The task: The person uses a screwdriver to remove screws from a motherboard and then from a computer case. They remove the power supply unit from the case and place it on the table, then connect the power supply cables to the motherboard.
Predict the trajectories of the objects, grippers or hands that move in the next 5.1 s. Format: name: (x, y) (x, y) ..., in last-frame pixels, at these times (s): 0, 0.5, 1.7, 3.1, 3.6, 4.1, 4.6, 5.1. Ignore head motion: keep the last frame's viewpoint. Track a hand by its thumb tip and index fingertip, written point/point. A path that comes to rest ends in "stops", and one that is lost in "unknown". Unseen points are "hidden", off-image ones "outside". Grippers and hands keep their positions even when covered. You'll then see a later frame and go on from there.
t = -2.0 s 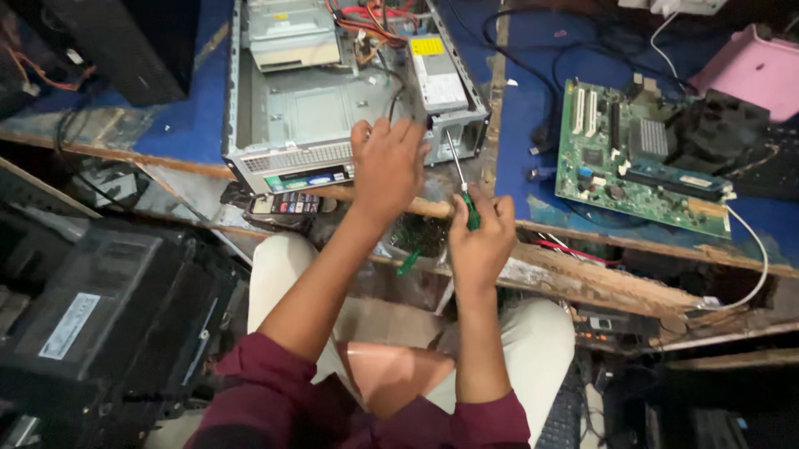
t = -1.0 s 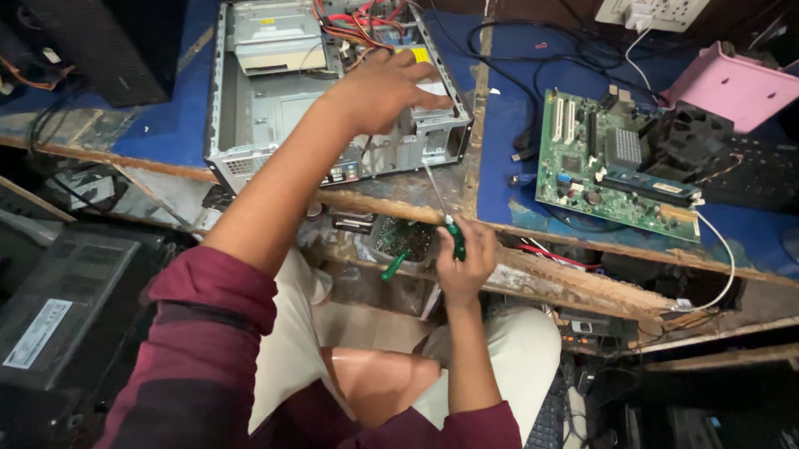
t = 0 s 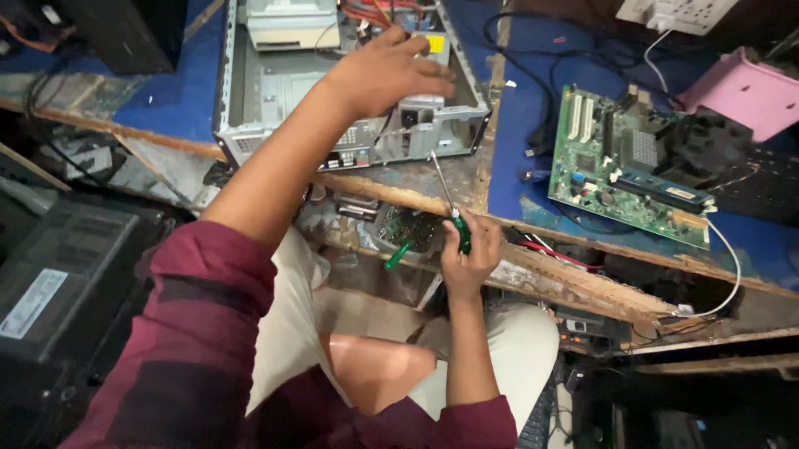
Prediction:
green-handled screwdriver: (454, 211) (456, 214) (507, 211) (520, 213) (509, 212) (481, 223) (521, 222) (531, 219)
left hand: (410, 84)/(449, 90) (399, 88)/(443, 94) (480, 178)/(467, 121) (469, 199)/(485, 169) (459, 192)/(463, 179) (172, 121)/(163, 120) (388, 192)/(382, 190) (492, 197)/(476, 192)
right hand: (449, 222)/(463, 210) (451, 222)/(465, 211) (498, 222)/(514, 219) (509, 224)/(525, 224) (500, 222)/(516, 222) (471, 220)/(486, 220) (504, 234)/(526, 223) (518, 231)/(525, 220)

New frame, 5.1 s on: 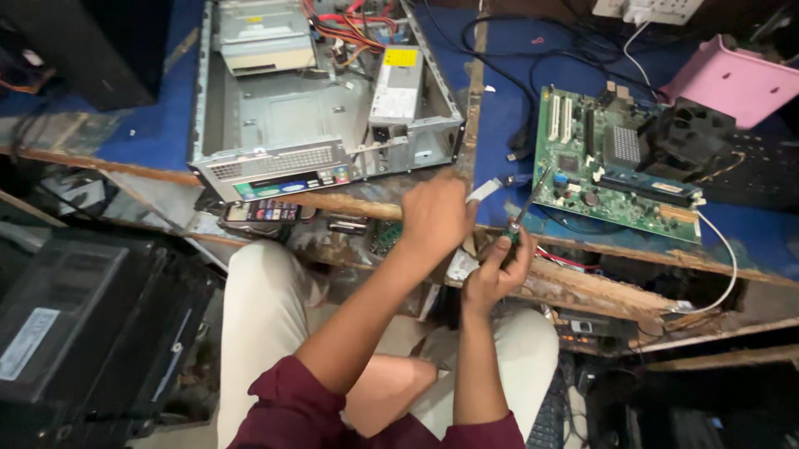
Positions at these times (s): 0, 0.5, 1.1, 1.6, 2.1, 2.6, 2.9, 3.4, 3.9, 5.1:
green-handled screwdriver: (517, 223) (513, 226) (504, 233) (506, 230) (505, 225) (505, 226) (504, 226) (495, 228) (481, 232) hidden
grey power supply unit with cables: (396, 87) (396, 87) (396, 87) (396, 87) (397, 84) (397, 85) (358, 101) (343, 94) (307, 22) (318, 10)
metal slot cover bracket: (483, 191) (324, 168) (154, 143) stops
left hand: (476, 204)/(460, 200) (199, 227)/(194, 225) (144, 128)/(127, 120) (394, 98)/(343, 47) (413, 100)/(369, 32) (411, 98)/(383, 38) (345, 104)/(359, 53) (322, 92)/(321, 38) (265, 7)/outside (279, 10)/outside
right hand: (504, 236)/(511, 224) (495, 235)/(501, 226) (481, 235)/(495, 225) (494, 237)/(503, 225) (496, 238)/(506, 225) (495, 236)/(505, 222) (492, 236)/(503, 224) (476, 237)/(486, 227) (460, 235)/(478, 222) (339, 79)/(375, 49)

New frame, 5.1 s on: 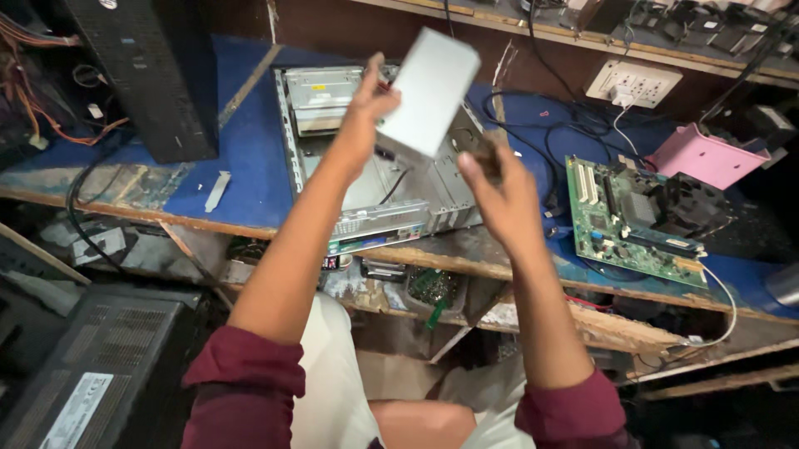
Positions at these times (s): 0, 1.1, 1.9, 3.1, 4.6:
grey power supply unit with cables: (428, 95) (429, 68) (597, 107) (618, 160) (597, 164)
open computer case: (381, 156) (381, 156) (386, 157) (384, 158) (359, 115)
left hand: (400, 94)/(379, 50) (348, 165)/(349, 161) (346, 162)/(345, 164) (317, 187)/(333, 218) (392, 173)/(374, 183)
right hand: (461, 158)/(480, 131) (487, 67)/(459, 78) (604, 161)/(609, 129) (606, 202)/(621, 187) (589, 194)/(616, 184)

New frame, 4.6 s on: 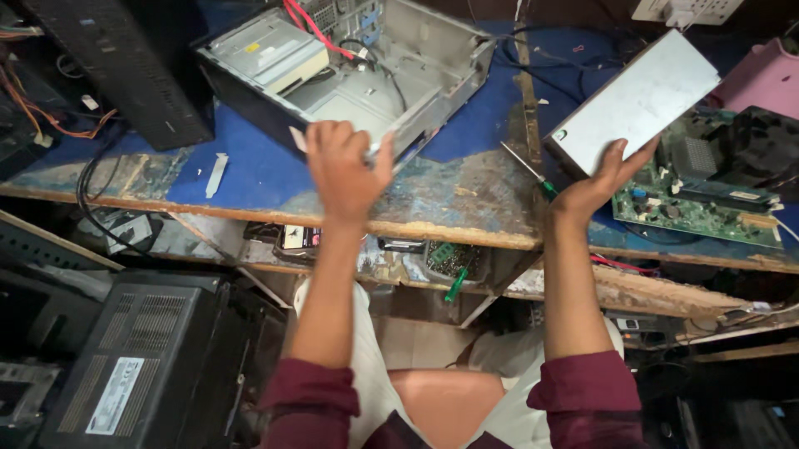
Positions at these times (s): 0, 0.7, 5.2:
grey power supply unit with cables: (634, 106) (600, 106) (595, 118)
open computer case: (352, 72) (348, 50) outside
left hand: (388, 137)/(369, 150) (450, 128)/(433, 93) (448, 3)/outside
right hand: (624, 143)/(659, 129) (605, 139)/(636, 118) (598, 147)/(628, 125)

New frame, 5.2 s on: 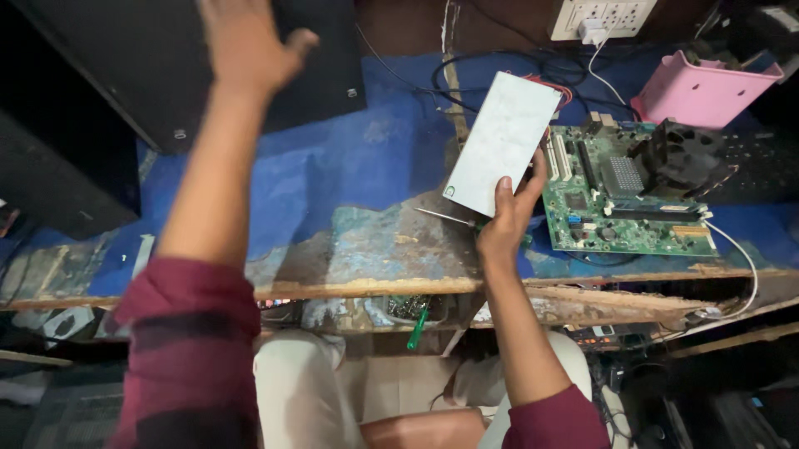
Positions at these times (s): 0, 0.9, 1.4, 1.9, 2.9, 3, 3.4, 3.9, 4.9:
green-handled screwdriver: (459, 221) (459, 221) (459, 221) (459, 221) (459, 221) (459, 221) (459, 221) (459, 221) (473, 211)
grey power supply unit with cables: (503, 143) (353, 124) (341, 135) (332, 135) stops
open computer case: (212, 56) (212, 90) stops
green motherboard with fan: (627, 187) (627, 187) (627, 187) (627, 187) (627, 163) (663, 146) (480, 198) (331, 254) (358, 225)
left hand: (332, 55)/outside (346, 162)/(323, 115) (330, 156)/(268, 117) (307, 167)/(283, 128) (300, 171)/(288, 159) (303, 172)/(291, 161) (293, 162)/(285, 158) (215, 161)/(226, 167) (301, 178)/(290, 176)
right hand: (506, 177)/(534, 146) (421, 205)/(434, 160) (424, 201)/(436, 167) (430, 193)/(442, 169) (669, 138)/(722, 112) (709, 131)/(769, 101) (531, 155)/(571, 117) (351, 207)/(384, 168) (471, 217)/(482, 209)

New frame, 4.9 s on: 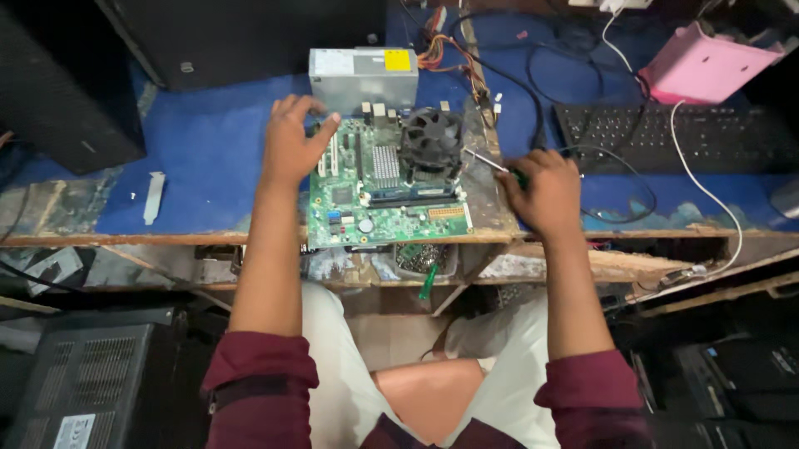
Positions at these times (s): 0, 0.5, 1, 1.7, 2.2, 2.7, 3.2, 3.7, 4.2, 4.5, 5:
green-handled screwdriver: (506, 171) (545, 150) (534, 150) hidden hidden (555, 185) (555, 185) (555, 185) hidden hidden hidden
green motherboard with fan: (387, 175) (386, 177) (386, 177) (388, 174) (423, 188) (442, 179) (439, 179) (418, 164) (434, 158) stops
left hand: (334, 120)/(321, 116) (335, 119)/(323, 120) (281, 104)/(284, 107) (275, 102)/(275, 100) (278, 96)/(277, 98) (289, 98)/(286, 102) (306, 102)/(302, 107) (323, 109)/(317, 114) (345, 142)/(336, 142) (351, 149)/(341, 147) (350, 154)/(340, 149)
right hand: (501, 178)/(512, 171) (552, 172)/(555, 162) (548, 173)/(546, 158) (433, 174)/(415, 101) (460, 185)/(482, 127) (438, 200)/(500, 153) (447, 228)/(448, 153) (416, 204)/(420, 135) (473, 68)/(478, 56) (478, 85)/(487, 52) (452, 77)/(444, 65)

